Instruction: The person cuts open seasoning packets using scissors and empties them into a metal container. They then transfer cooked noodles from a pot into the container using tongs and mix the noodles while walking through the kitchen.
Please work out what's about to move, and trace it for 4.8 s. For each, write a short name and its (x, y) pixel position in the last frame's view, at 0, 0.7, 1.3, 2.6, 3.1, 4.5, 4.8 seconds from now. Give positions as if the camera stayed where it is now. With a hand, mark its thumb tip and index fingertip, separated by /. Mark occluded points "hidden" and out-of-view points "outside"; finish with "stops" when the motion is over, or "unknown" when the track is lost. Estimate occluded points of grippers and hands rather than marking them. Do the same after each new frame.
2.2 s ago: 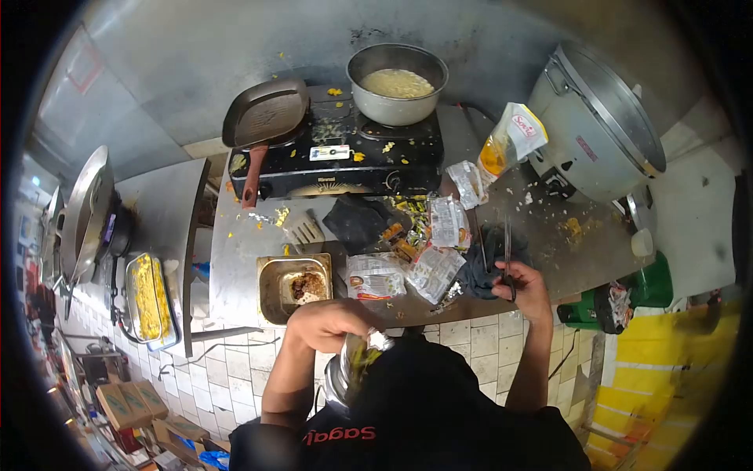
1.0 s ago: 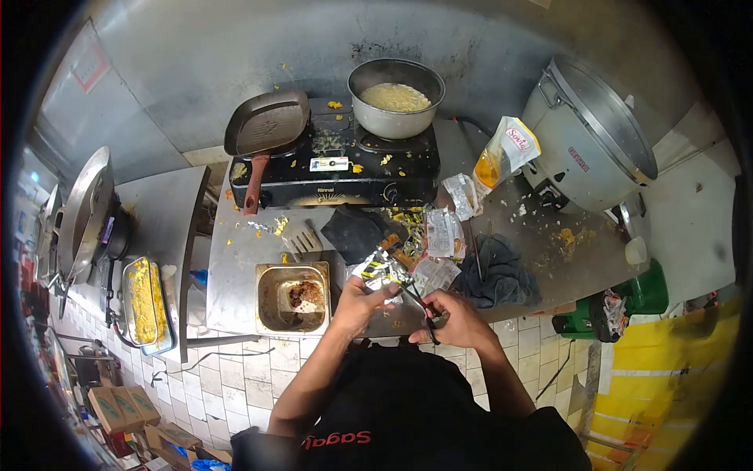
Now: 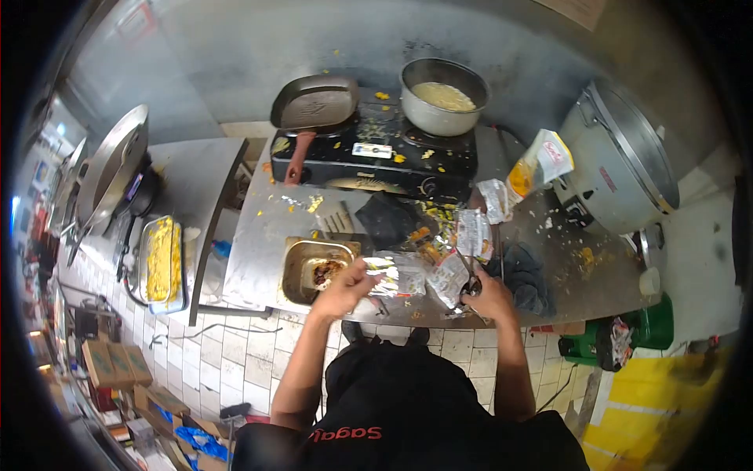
silver foil seasoning packet: (380, 276) (314, 280) (304, 271) (309, 269) (308, 269) hidden hidden
white and orange noodle wrapper: (494, 200) (494, 200) (494, 200) (494, 200) (494, 200) (481, 216) (506, 203)
left hand: (380, 277)/(384, 270) (311, 278)/(307, 272) (287, 268)/(297, 249) (300, 273)/(312, 263) (307, 268)/(306, 272) (474, 242)/(466, 213) (459, 232)/(455, 224)
right hand: (464, 293)/(476, 271) (318, 273)/(317, 264) (322, 266)/(322, 260) (318, 278)/(319, 274) (479, 227)/(491, 224) (497, 228)/(501, 227) (514, 223)/(514, 226)

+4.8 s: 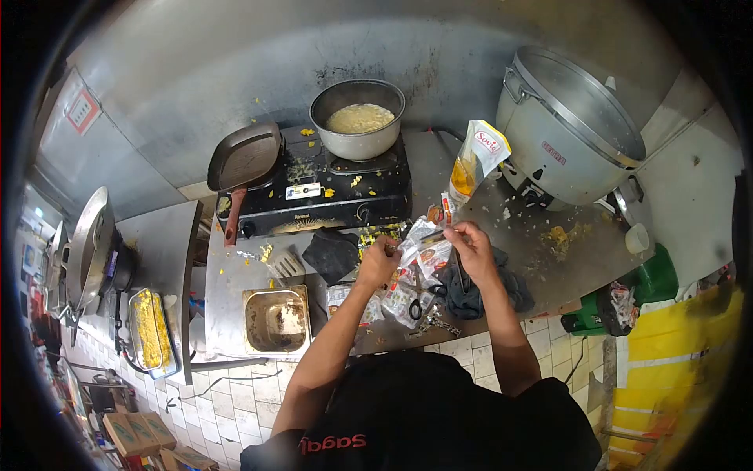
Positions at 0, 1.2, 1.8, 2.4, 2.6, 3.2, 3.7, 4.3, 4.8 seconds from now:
black-handled scissors: (422, 294) (419, 300) (429, 305) (397, 283) (387, 284) (399, 285) (408, 309) (383, 309) (383, 306)
clear sauce and oil sachet strip: (406, 245) (356, 282) (343, 287) (364, 298) (362, 302) (354, 300) (343, 290) stops
left hand: (399, 252)/(394, 245) (371, 301)/(359, 271) (349, 292)/(336, 275) (358, 297)/(356, 285) (361, 302)/(362, 298) (345, 291)/(345, 296) (326, 284)/(325, 283) (334, 289)/(326, 279) (333, 288)/(323, 279)
right hand: (447, 232)/(450, 234) (419, 314)/(428, 291) (428, 319)/(434, 305) (374, 296)/(383, 276) (367, 305)/(376, 284) (373, 288)/(384, 271) (385, 327)/(396, 295) (383, 343)/(390, 307) (383, 341)/(391, 302)

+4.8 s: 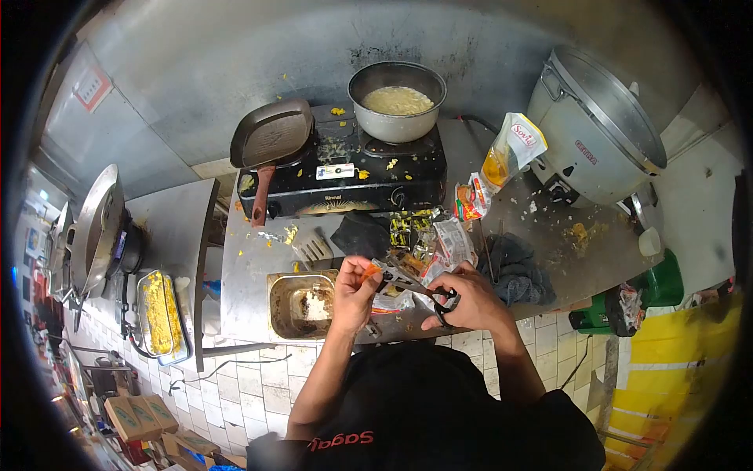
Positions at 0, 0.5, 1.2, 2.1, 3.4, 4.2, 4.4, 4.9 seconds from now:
black-handled scissors: (426, 293) (426, 290) (426, 283) (422, 276) hidden hidden hidden hidden
clear sauce and oil sachet strip: (387, 278) (385, 276) (393, 273) (396, 269) (293, 316) (293, 310) stops
left hand: (378, 274)/(368, 265) (377, 272)/(366, 261) (390, 276)/(380, 257) (399, 278)/(394, 255) (279, 316)/(265, 308) (285, 318)/(285, 310) (287, 318)/(288, 311) (289, 322)/(303, 327)
right hand: (427, 329)/(436, 290) (426, 322)/(436, 290) (429, 316)/(439, 282) (419, 308)/(433, 270) (307, 326)/(310, 330) (300, 319)/(303, 322) stops

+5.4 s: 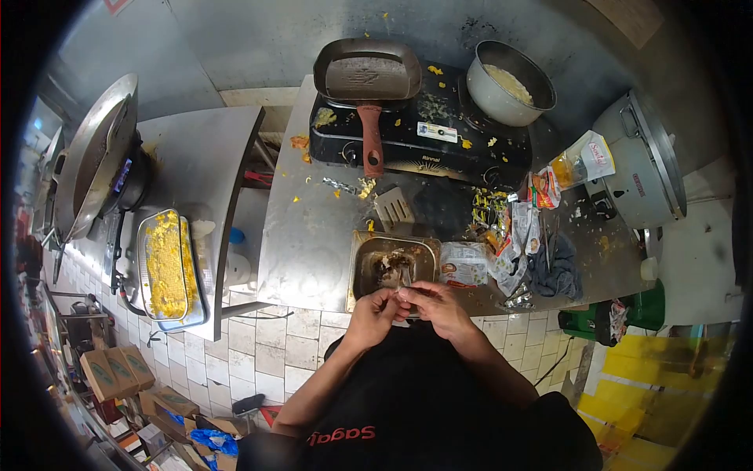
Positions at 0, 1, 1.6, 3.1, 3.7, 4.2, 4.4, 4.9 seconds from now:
clear sauce and oil sachet strip: (401, 286) (388, 295) (386, 273) hidden hidden hidden hidden hidden
metal tongs: (548, 248) (548, 248) hidden (587, 237) (615, 120) (544, 99) (527, 90) (502, 71)
clump of cooked noodles: (508, 84) (508, 84) (508, 84) (508, 84) (508, 84) (508, 84) (504, 85) (487, 78)
left hand: (399, 296)/(406, 301) (353, 289)/(349, 294) (354, 287)/(355, 299) (507, 171)/(503, 191) (506, 215)/(499, 217) (369, 265)/(356, 275) (379, 268)/(368, 279) (389, 269)/(384, 260)
right hand: (404, 292)/(402, 295) (392, 303)/(388, 303) (397, 303)/(389, 307) (595, 259)/(599, 257) (631, 146)/(632, 131) (561, 106)/(560, 95) (542, 101)/(543, 84) (511, 77)/(513, 69)

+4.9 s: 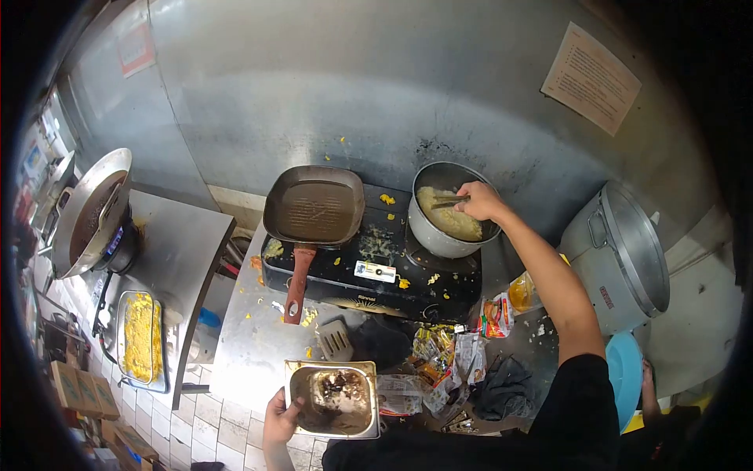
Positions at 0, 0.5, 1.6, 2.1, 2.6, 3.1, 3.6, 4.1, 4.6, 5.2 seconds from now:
square metal container: (332, 398) (389, 351) (404, 282) stops
metal tongs: (451, 200) (456, 210) (531, 167) (543, 165) (599, 117) (455, 281) (473, 273) (455, 279) (438, 322) (456, 267)
clump of cooked noodles: (438, 206) (431, 208) (468, 164) (478, 163) (503, 124) (405, 295) (398, 293) stops
left hand: (304, 399)/(302, 390) (357, 360)/(356, 356) (375, 283)/(373, 301) (372, 283)/(374, 300) (368, 283)/(372, 299) (368, 290)/(375, 298) (362, 289)/(369, 297) stops
right hand: (456, 208)/(462, 197) (465, 212)/(465, 212) (534, 167)/(532, 168) (549, 165)/(546, 166) (613, 124)/(607, 124) (473, 273)/(475, 258) (495, 278)/(500, 263) (475, 287)/(476, 275) (459, 323)/(461, 305) (472, 273)/(477, 262)

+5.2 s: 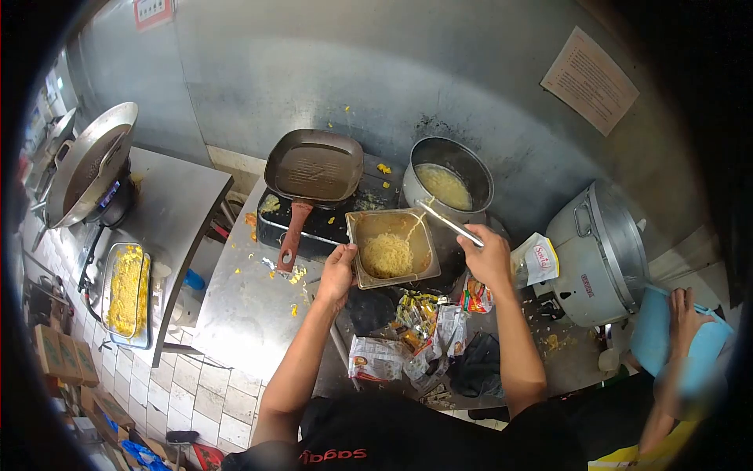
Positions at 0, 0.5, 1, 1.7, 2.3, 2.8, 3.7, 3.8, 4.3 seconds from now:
metal tongs: (448, 223) (425, 271) (460, 230) (459, 189) (443, 175) (449, 179) (525, 138) (537, 129) (577, 85)
clump of cooked noodles: (444, 186) (444, 186) (444, 186) (439, 183) (430, 176) (422, 168) (472, 136) (480, 130) (503, 96)
right hand: (461, 236)/(467, 228) (449, 284)/(450, 269) (485, 243)/(484, 220) (469, 197)/(481, 192) (450, 183)/(454, 179) (462, 182)/(460, 187) (537, 146)/(528, 153) (550, 136)/(541, 141) (598, 99)/(588, 104)

